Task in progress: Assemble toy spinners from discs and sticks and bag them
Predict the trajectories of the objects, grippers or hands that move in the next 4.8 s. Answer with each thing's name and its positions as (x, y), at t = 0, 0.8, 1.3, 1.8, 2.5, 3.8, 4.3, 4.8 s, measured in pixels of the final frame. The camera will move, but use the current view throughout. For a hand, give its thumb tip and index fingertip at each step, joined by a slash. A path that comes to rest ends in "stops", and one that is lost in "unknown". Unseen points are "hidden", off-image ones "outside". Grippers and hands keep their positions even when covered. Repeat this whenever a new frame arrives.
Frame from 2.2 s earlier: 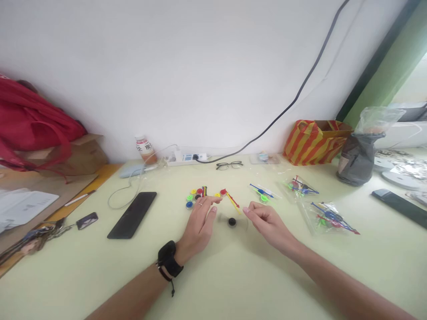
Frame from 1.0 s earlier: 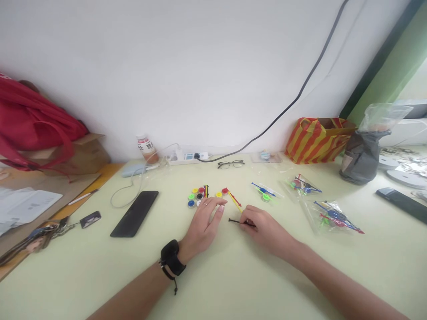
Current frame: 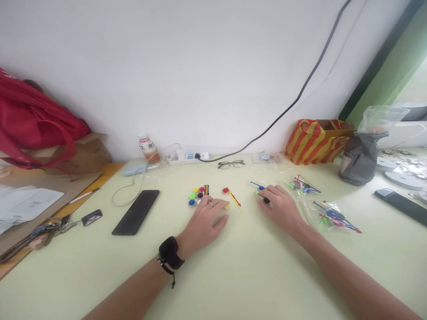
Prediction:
yellow disc: (227, 207) (239, 216) (239, 219) (239, 219) (238, 218) (238, 219) (237, 219) (241, 222)
yellow arrow stick: (235, 201) (240, 210) (251, 220) (239, 214) (235, 215) hidden (232, 217) (234, 221)
left hand: (226, 216)/(232, 206) (231, 227)/(245, 219) (229, 219)/(237, 208) (226, 213)/(229, 216) (227, 218)/(232, 217) (226, 213)/(231, 202) stops
right hand: (262, 200)/(258, 199) (247, 220)/(241, 218) (251, 213)/(250, 217) (243, 218)/(240, 216) (248, 220)/(246, 216) (249, 203)/(262, 229) (244, 225)/(236, 228) (244, 222)/(241, 227)

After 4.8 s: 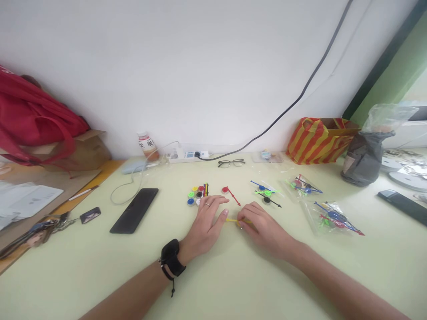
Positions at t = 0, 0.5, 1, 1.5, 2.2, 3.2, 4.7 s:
yellow disc: (240, 222) (255, 209) (267, 198) stops
yellow arrow stick: (234, 221) (258, 188) (264, 196) stops
red disc: (225, 189) (225, 189) (225, 189) (225, 189) (225, 189) (232, 213) (235, 219)
red arrow stick: (234, 197) (234, 197) (234, 197) (236, 213) (242, 199) (244, 210) (237, 218)
left hand: (226, 211)/(231, 204) (226, 212)/(231, 206) (227, 213)/(232, 207) (228, 218)/(235, 207) (226, 217)/(230, 209) (228, 219)/(231, 203) (227, 218)/(228, 222)
right hand: (244, 223)/(241, 227) (268, 199)/(266, 202) (244, 223)/(239, 218) (246, 219)/(243, 224) (253, 209)/(248, 211) (249, 211)/(254, 218) (245, 221)/(242, 224)

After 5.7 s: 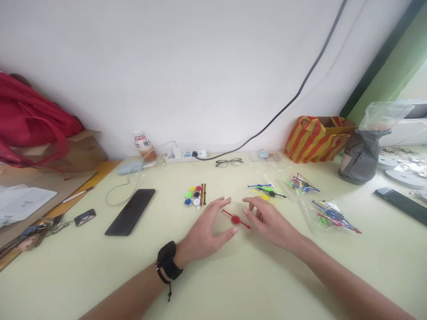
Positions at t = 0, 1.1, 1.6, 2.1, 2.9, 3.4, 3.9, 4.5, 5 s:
black spinner: (272, 194) (272, 194) (272, 194) (272, 194) (271, 194) (260, 197) (249, 201) (249, 209) (245, 204)
yellow disc: (265, 197) (265, 197) (265, 197) (265, 197) (265, 197) (264, 197) (254, 207) (247, 215) (245, 211)
yellow arrow stick: (262, 196) (262, 196) (262, 196) (262, 196) (262, 196) (260, 194) (251, 206) (246, 215) (247, 211)
blue spinner: (260, 187) (260, 187) (260, 187) (260, 187) (260, 187) (259, 186) (241, 198) (236, 207) (223, 205)
green spinner: (268, 189) (268, 189) (268, 189) (268, 189) (268, 189) (262, 190) (246, 202) (240, 208) (230, 207)
left hand: (234, 232)/(232, 204) (220, 209)/(223, 199) (219, 209)/(223, 201) (222, 214)/(226, 203) (238, 234)/(240, 210) (235, 224)/(241, 222) (234, 226)/(242, 219) (244, 219)/(241, 206) (237, 188)/(237, 184)

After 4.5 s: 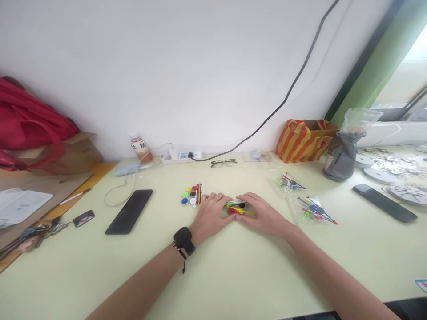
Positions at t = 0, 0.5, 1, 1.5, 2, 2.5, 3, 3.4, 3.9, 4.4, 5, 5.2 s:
blue spinner: (230, 204) (218, 202) stops
green spinner: (234, 204) (224, 204) stops
clear plastic bag: (262, 175) (262, 175) (251, 163) (224, 170) (221, 169) (221, 174) (219, 168) (216, 171) (215, 172) (219, 168) (216, 177) (217, 179)
left hand: (237, 215)/(234, 203) (230, 187)/(231, 182) (225, 169)/(226, 164) (220, 162)/(216, 166) (208, 152)/(206, 158) (209, 163)/(209, 165) (208, 162)/(215, 157) (210, 166)/(216, 161) (211, 171)/(220, 165) (208, 165)/(214, 159) (208, 156)/(232, 167) (205, 154)/(233, 169)
right hand: (239, 218)/(235, 200) (244, 186)/(244, 179) (256, 162)/(255, 159) (231, 168)/(227, 159) (235, 181)/(229, 151) (236, 171)/(232, 155) (229, 162)/(229, 160) (229, 161)/(233, 164) (227, 162)/(227, 164) (233, 157)/(231, 161) (241, 177)/(217, 173) (244, 181)/(216, 178)

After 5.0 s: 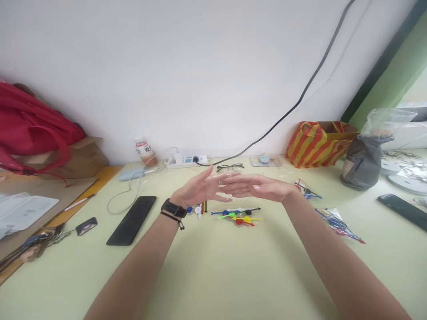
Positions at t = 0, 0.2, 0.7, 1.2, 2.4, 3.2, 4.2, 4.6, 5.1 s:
blue spinner: (225, 212) (225, 212) (225, 212) (225, 212) (225, 212) (225, 212) (225, 212) (225, 212) (235, 190)
clear plastic bag: (223, 187) (224, 189) (225, 192) (228, 189) (223, 191) (222, 186) (217, 188) (206, 196) (204, 196)
left hand: (215, 164)/(241, 176) (212, 162)/(242, 178) (214, 164)/(243, 178) (237, 190)/(235, 157) (219, 192)/(216, 167) (219, 192)/(220, 179) (224, 188)/(232, 182) (218, 185)/(226, 180) (216, 184)/(225, 180)
right hand: (254, 191)/(225, 183) (257, 196)/(224, 188) (263, 201)/(222, 190) (248, 158)/(221, 176) (244, 208)/(241, 209) (250, 186)/(250, 188) (245, 171)/(238, 167) (229, 204)/(225, 204) (232, 185)/(234, 189)

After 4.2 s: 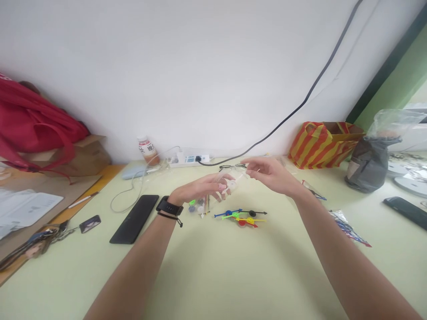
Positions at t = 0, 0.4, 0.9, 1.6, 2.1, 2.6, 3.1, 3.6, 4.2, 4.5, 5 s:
black spinner: (252, 213) (252, 213) (252, 213) (252, 213) (252, 213) (252, 213) (248, 200) (264, 153) (237, 186) stops
blue spinner: (228, 213) (228, 213) (239, 190) (235, 181) (227, 186) (225, 186) (220, 180) (225, 178) (227, 176) (221, 173) (222, 174)
green spinner: (235, 215) (235, 215) (235, 215) (235, 215) (235, 215) (235, 215) (235, 215) (235, 215) (235, 215) (235, 215) (227, 219)
clear plastic bag: (221, 188) (210, 196) (208, 195) (219, 191) (219, 191) (227, 182) (223, 175) (228, 177) (231, 175) (226, 172) (226, 172)
left hand: (228, 187)/(236, 182) (222, 185)/(230, 180) (221, 184)/(229, 180) (232, 191)/(238, 182) (231, 189)/(240, 181) (225, 171)/(236, 186) (226, 175)/(226, 175) (232, 187)/(231, 178) (234, 186)/(233, 179) (230, 184)/(228, 177) (229, 184)/(227, 177)
right hand: (250, 171)/(243, 167) (232, 204)/(228, 204) (236, 185)/(238, 189) (240, 169)/(241, 170) (239, 176)/(237, 183) (257, 166)/(252, 161) (248, 209)/(246, 209) (272, 148)/(274, 147) (261, 160)/(262, 161) (251, 192)/(247, 195) (232, 226)/(226, 225)

